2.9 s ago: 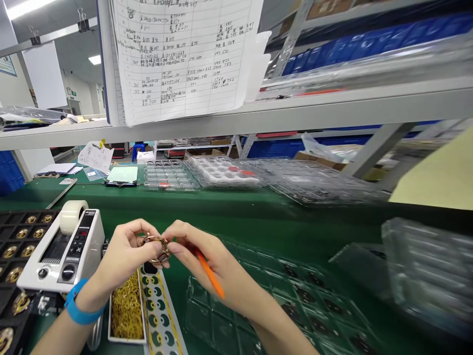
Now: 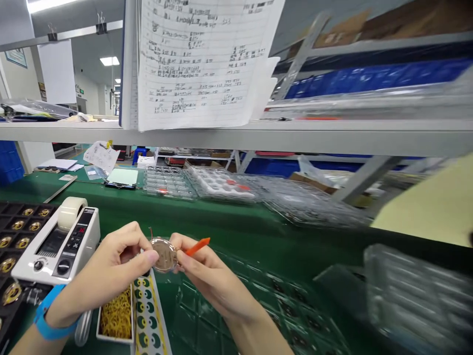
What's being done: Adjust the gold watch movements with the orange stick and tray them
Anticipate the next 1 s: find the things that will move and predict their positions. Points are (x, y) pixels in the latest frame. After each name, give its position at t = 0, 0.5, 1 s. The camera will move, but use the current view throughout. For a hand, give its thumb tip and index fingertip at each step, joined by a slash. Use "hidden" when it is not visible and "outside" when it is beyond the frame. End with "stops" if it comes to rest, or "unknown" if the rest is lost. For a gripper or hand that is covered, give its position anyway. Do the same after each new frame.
left hand: (157, 250)/(148, 270) (156, 248)/(146, 265) (150, 243)/(159, 236)

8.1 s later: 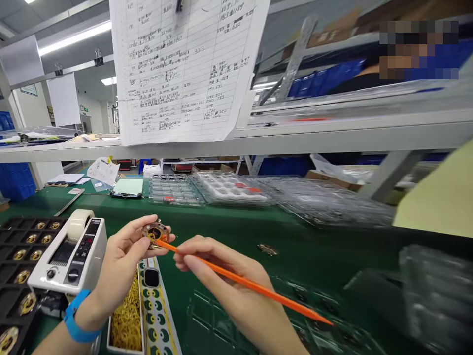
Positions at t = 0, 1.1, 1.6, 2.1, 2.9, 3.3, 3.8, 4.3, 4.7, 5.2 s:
orange stick: (240, 280) (191, 275) (248, 259) (189, 284) (200, 248) (153, 259) (141, 277) (237, 312) (272, 347) (214, 287)
gold watch movement: (156, 235) (155, 235) (150, 240) (151, 242) (143, 228) (127, 217) (131, 223) (140, 226) (151, 235) (166, 251)
yellow adhesive backing ring: (154, 236) (153, 237) (148, 239) (151, 242) (166, 251) hidden hidden hidden hidden hidden
small black disc component: hidden hidden hidden hidden hidden hidden hidden hidden (253, 333) (228, 310)
left hand: (152, 234)/(158, 217) (159, 233)/(159, 222) (161, 240)/(158, 232) (159, 242)/(160, 236) (148, 237)/(147, 217) (131, 224)/(127, 204) (136, 228)/(134, 209) (142, 228)/(142, 211) (159, 239)/(156, 222) (179, 265)/(180, 256)
right hand: (181, 252)/(172, 262) (167, 248)/(154, 241) (208, 233)/(189, 229) (171, 249)/(161, 247) (164, 247)/(174, 259) (143, 269)/(146, 271) (135, 286)/(142, 291) (235, 317)/(230, 321) (259, 343)/(251, 344) (222, 289)/(212, 290)

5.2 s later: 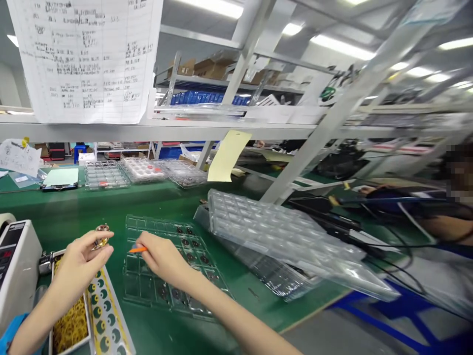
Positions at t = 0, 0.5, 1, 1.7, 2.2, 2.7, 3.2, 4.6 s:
orange stick: (139, 249) (108, 244) (128, 234) (132, 223) (132, 222) (124, 231) (114, 231) (121, 256)
gold watch movement: (101, 237) (73, 222) (76, 225) (100, 232) (101, 234) (97, 232) (96, 232) (94, 239)
small black disc component: (148, 262) (128, 251) (94, 234) (100, 234) (101, 235) (97, 235) hidden hidden
left hand: (113, 245)/(113, 236) (88, 234)/(92, 233) (91, 232)/(94, 234) (99, 238)/(103, 219) (101, 243)/(106, 221) (102, 236)/(103, 222) (96, 233)/(101, 234) (103, 238)/(100, 231)
right hand: (144, 249)/(138, 253) (94, 234)/(91, 242) (100, 228)/(98, 240) (107, 227)/(108, 237) (105, 229)/(109, 240) (103, 229)/(104, 239) (102, 227)/(102, 233) (102, 234)/(98, 235)

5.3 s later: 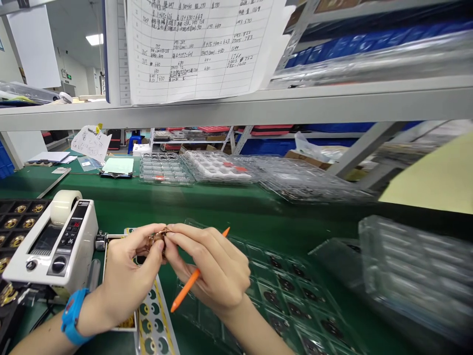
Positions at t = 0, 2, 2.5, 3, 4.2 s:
orange stick: (197, 273) (191, 247) (199, 248) (207, 249) (197, 232)
gold watch movement: (157, 237) (153, 234) (162, 238) (172, 242) (166, 245)
left hand: (162, 241)/(171, 230) (151, 234)/(163, 225) (28, 318)/(57, 319) (51, 304)/(53, 316) (156, 238)/(152, 258)
right hand: (171, 235)/(166, 239) (156, 228)/(168, 256) unknown

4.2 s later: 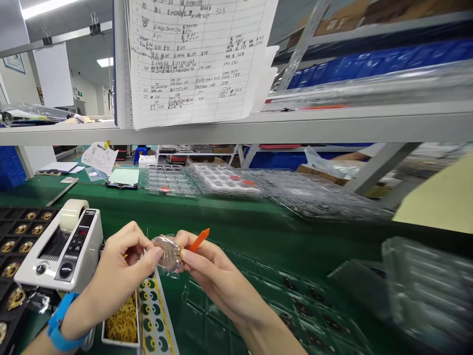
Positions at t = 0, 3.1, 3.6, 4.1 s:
orange stick: (197, 243) hidden (213, 242) (282, 306)
gold watch movement: (168, 253) (201, 239) stops
gold watch movement: hidden outside (11, 209) (170, 240)
left hand: (159, 246)/(155, 265) (16, 222)/(13, 226) (26, 201)/(26, 205) (165, 233)/(166, 210)

